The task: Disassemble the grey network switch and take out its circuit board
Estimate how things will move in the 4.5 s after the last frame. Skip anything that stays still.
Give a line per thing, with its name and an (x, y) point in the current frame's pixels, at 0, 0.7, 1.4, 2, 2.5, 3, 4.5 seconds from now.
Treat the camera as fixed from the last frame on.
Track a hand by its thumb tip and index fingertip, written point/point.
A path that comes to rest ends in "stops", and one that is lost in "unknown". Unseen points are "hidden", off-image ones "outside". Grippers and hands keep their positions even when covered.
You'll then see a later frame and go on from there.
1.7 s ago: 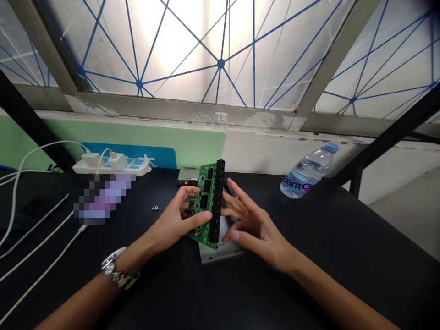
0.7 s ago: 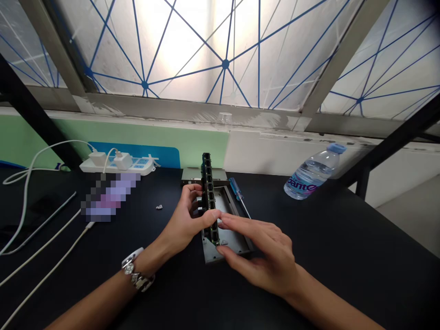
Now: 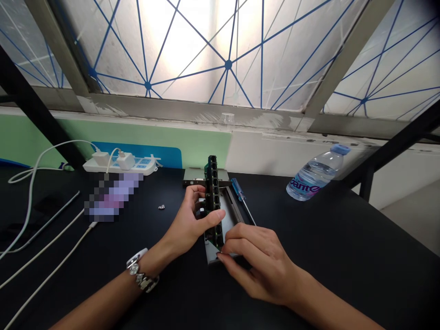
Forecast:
green circuit board with black ports: (213, 204) (213, 202) (212, 202) (215, 203) (216, 203) (216, 204) (222, 216)
left hand: (223, 207)/(208, 192) (222, 206)/(208, 192) (224, 209)/(209, 193) (226, 210)/(211, 194) (226, 211)/(211, 195) (227, 211)/(212, 196) (227, 220)/(227, 204)
right hand: (226, 252)/(225, 259) (225, 257)/(223, 258) (231, 249)/(222, 253) (227, 257)/(225, 264) (225, 261)/(226, 264) (228, 255)/(229, 260) (236, 245)/(242, 239)

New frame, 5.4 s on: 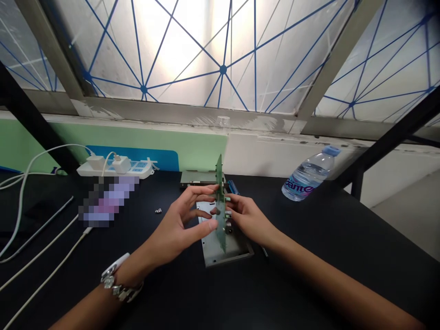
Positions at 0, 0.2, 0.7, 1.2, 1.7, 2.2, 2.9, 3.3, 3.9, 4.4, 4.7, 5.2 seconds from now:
green circuit board with black ports: (221, 204) (215, 202) (224, 190) (225, 210) (211, 205) (210, 196) (222, 197) (228, 215) (221, 210) (218, 210) (214, 214) (203, 218)
left hand: (218, 218)/(215, 196) (219, 220)/(210, 190) (218, 216)/(212, 193) (213, 222)/(203, 185) (195, 207)/(185, 171) (195, 194)/(189, 204) (200, 193)/(197, 209) (206, 200)/(200, 213) (208, 202)/(204, 212) (206, 199)/(211, 202) (206, 199)/(218, 194) (203, 201)/(217, 188)
right hand: (215, 208)/(211, 202) (206, 205)/(204, 197) (216, 192)/(216, 183) (219, 196)/(216, 182) (220, 196)/(223, 204) (222, 194)/(227, 200) (232, 209)/(238, 211) (238, 207)/(231, 187) (241, 216)/(230, 184) (236, 253)/(228, 187) (227, 273)/(226, 191) (210, 287)/(224, 210)

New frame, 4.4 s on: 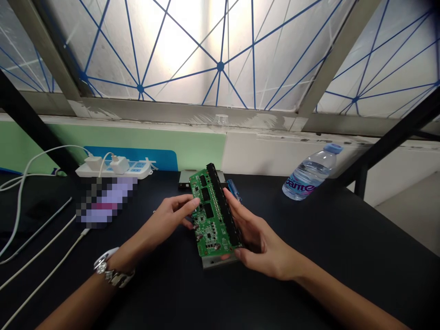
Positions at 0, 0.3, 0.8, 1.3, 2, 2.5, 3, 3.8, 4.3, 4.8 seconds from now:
green circuit board with black ports: (214, 211) (209, 216) (197, 220) (195, 217) (203, 200) (210, 204) (207, 217) (211, 218) (212, 202) (212, 208)
left hand: (202, 200)/(208, 202) (200, 201)/(214, 194) (197, 202)/(213, 188) (192, 199)/(209, 186) (187, 190)/(200, 178) (194, 197)/(203, 177) (200, 213)/(219, 201) (202, 210)/(208, 187) (190, 199)/(195, 177) (198, 206)/(204, 202)
right hand: (231, 256)/(224, 188) (222, 276)/(221, 192) (204, 291)/(218, 212) (207, 278)/(218, 225) (221, 229)/(228, 236) (221, 225)/(225, 231) (219, 234)/(217, 238) (218, 260)/(230, 248) (228, 221)/(235, 229) (226, 223)/(222, 225)

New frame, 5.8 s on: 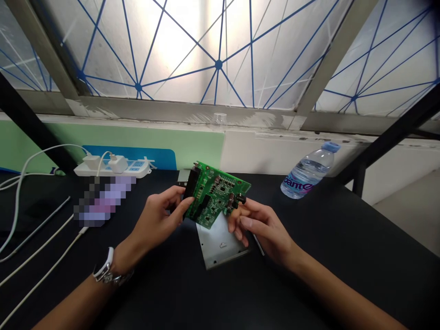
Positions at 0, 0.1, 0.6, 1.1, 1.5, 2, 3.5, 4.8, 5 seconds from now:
green circuit board with black ports: (214, 194) (213, 196) (213, 218) (219, 195) (202, 220) (211, 217) (199, 226) (215, 205) (211, 211)
left hand: (192, 199)/(189, 202) (196, 199)/(191, 207) (209, 205)/(206, 220) (202, 196)/(199, 195) (199, 202)/(207, 182) (208, 211)/(215, 189) (193, 192)/(217, 209) (196, 194)/(194, 213) (193, 191)/(201, 209)
right hand: (240, 216)/(232, 221) (232, 225)/(230, 226) (212, 245)/(210, 219) (230, 214)/(226, 228) (224, 218)/(212, 211) (220, 232)/(211, 199) (210, 289)/(211, 205) (231, 214)/(228, 211) (234, 213)/(228, 207)

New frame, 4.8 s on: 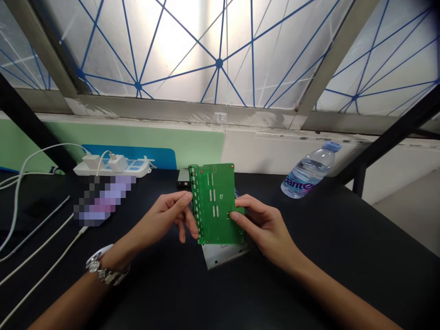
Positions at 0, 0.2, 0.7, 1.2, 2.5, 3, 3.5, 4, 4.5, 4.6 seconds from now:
green circuit board with black ports: (216, 204) (212, 211) (218, 223) (217, 217) (211, 209) (211, 209) (214, 212) (213, 208) (214, 217) (214, 217)
left hand: (196, 194)/(194, 213) (193, 191)/(202, 209) (206, 215)/(197, 205) (204, 212)/(198, 187) (201, 211)/(194, 178) (204, 216)/(197, 177) (210, 219)/(201, 180) (204, 205)/(200, 181) (204, 208)/(203, 186) (204, 208)/(202, 186)
right hand: (231, 214)/(228, 211) (235, 213)/(228, 207) (239, 214)/(244, 181) (233, 216)/(225, 190) (232, 218)/(230, 186) (231, 219)/(230, 187) (229, 215)/(227, 190) (230, 214)/(235, 182) (231, 215)/(240, 176) (231, 214)/(239, 177)

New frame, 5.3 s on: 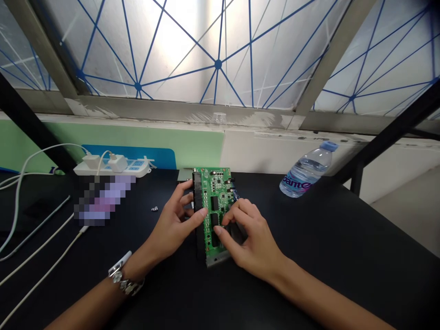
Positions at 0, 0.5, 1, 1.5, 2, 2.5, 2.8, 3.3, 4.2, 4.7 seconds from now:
green circuit board with black ports: (212, 211) (214, 219) (213, 220) (215, 208) (212, 204) (206, 219) (211, 219) (210, 211) (200, 220) hidden
left hand: (208, 208)/(200, 182) (213, 219)/(209, 183) (212, 212)/(195, 179) (206, 201)/(193, 174) (189, 183)/(187, 204) (184, 180)/(195, 202) (200, 199)/(198, 211) (211, 217)/(204, 209) (197, 209)/(211, 201) unknown
right hand: (220, 225)/(226, 228) (221, 226)/(228, 233) (221, 225)/(217, 226) (228, 223)/(236, 226) (231, 217)/(235, 222) (232, 212)/(224, 200) (235, 215)/(229, 187) (228, 246)/(224, 188) (226, 270)/(219, 195) (232, 251)/(225, 199)

